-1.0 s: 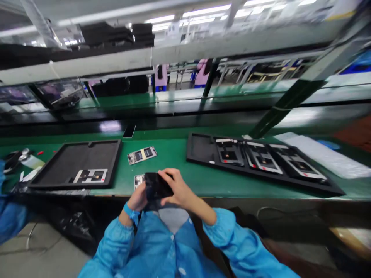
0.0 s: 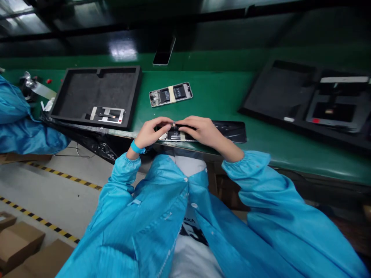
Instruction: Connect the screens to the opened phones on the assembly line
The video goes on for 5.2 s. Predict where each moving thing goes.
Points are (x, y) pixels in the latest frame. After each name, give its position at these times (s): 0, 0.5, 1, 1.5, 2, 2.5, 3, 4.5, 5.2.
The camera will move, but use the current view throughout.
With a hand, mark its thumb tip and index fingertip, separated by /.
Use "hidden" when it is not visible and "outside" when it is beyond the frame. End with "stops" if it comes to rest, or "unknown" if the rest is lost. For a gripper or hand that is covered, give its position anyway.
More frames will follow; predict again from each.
black phone screen with flex cable: (223, 131) (218, 130) (218, 130) (218, 130) (207, 127) (213, 129) (214, 130) (216, 132) (216, 132)
left hand: (172, 126)/(172, 122) (168, 143)/(166, 127) (167, 143)/(169, 129) (166, 142)/(170, 130) (165, 141)/(167, 121) (163, 141)/(168, 130) (172, 140)/(183, 119) (174, 141)/(181, 120) (173, 140)/(179, 122)
right hand: (178, 128)/(172, 124) (173, 131)/(168, 129) (173, 132)/(170, 130) (172, 133)/(167, 131) (204, 132)/(202, 113) (226, 137)/(233, 112) (221, 145)/(224, 118) (287, 133)/(267, 123) (292, 133)/(268, 123)

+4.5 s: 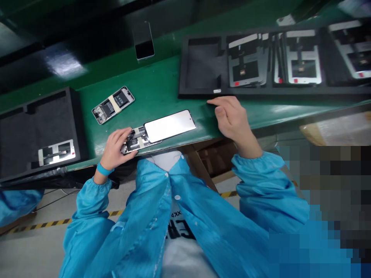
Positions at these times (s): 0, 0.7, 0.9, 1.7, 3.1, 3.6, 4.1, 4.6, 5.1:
black phone screen with flex cable: (169, 126) (169, 126) (169, 126) (164, 125) hidden (60, 150) (58, 154) stops
black phone screen with flex cable: (246, 60) (246, 60) (246, 60) (246, 60) (244, 54) (225, 63) (200, 76) (173, 147) (161, 127)
left hand: (137, 151)/(133, 129) (136, 150)/(133, 131) (135, 150)/(132, 133) (129, 141)/(130, 138) unknown
right hand: (216, 108)/(203, 103) (218, 107)/(203, 102) (218, 107)/(205, 104) (166, 139)/(157, 115) (244, 52)/(258, 39) unknown

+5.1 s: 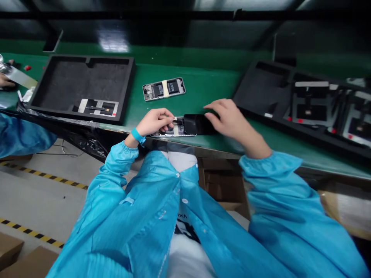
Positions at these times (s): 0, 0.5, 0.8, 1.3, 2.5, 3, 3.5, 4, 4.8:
black phone screen with flex cable: (200, 124) (206, 124) (209, 125) (209, 125) (199, 124) (208, 126) stops
left hand: (174, 119)/(173, 120) (169, 120)/(164, 121) (158, 128)/(157, 118) (158, 135)/(160, 124) (163, 140)/(164, 113) (166, 136)/(175, 117) (173, 140)/(179, 115) (179, 141)/(188, 115) (170, 135)/(186, 116)
right hand: (203, 115)/(199, 112) (168, 126)/(164, 123) (170, 126)/(166, 125) (171, 126)/(167, 126) (192, 129)/(188, 111) (213, 138)/(212, 114) (210, 140)/(212, 115) (234, 136)/(238, 122) (228, 142)/(240, 118)

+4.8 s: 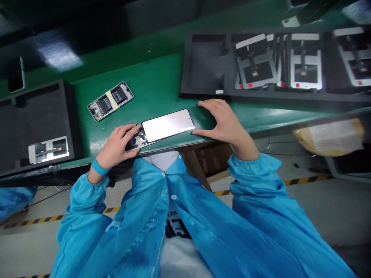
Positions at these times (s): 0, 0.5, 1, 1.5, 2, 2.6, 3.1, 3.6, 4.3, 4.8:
black phone screen with flex cable: (168, 125) (168, 125) (168, 125) (161, 126) (155, 124) (44, 137) (59, 149) (50, 151) stops
black phone screen with flex cable: (256, 61) (256, 61) (256, 61) (256, 61) (256, 61) hidden hidden (248, 64) outside (158, 149)
left hand: (136, 148)/(141, 125) (134, 149)/(140, 127) (135, 149)/(134, 122) (131, 144)/(132, 135) (128, 135)/(127, 133) (22, 148)/(19, 142) (40, 153)/(36, 141) (72, 142)/(66, 128) (93, 145)/(90, 136) unknown
right hand: (192, 133)/(194, 104) (192, 132)/(195, 103) (191, 132)/(193, 104) (165, 141)/(155, 112) (159, 141)/(151, 114) (147, 115)/(142, 109) unknown

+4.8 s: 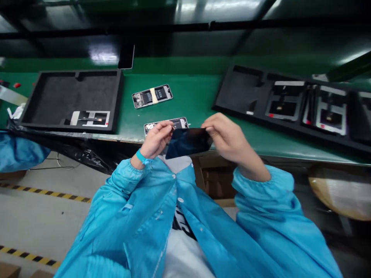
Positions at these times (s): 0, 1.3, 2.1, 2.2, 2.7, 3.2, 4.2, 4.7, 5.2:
black phone screen with flex cable: (189, 142) (200, 125) (185, 123) (189, 124) (190, 128) stops
right hand: (204, 129)/(197, 133) (162, 131)/(159, 129) (177, 135)/(172, 114) (186, 139)/(181, 114) (190, 140)/(184, 116) (198, 129)/(196, 108) (224, 128)/(219, 111) (215, 123)/(214, 110) (213, 125)/(213, 111)

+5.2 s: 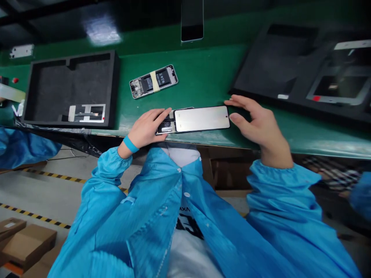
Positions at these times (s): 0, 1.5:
right hand: (227, 115)/(228, 95) (216, 129)/(224, 97)

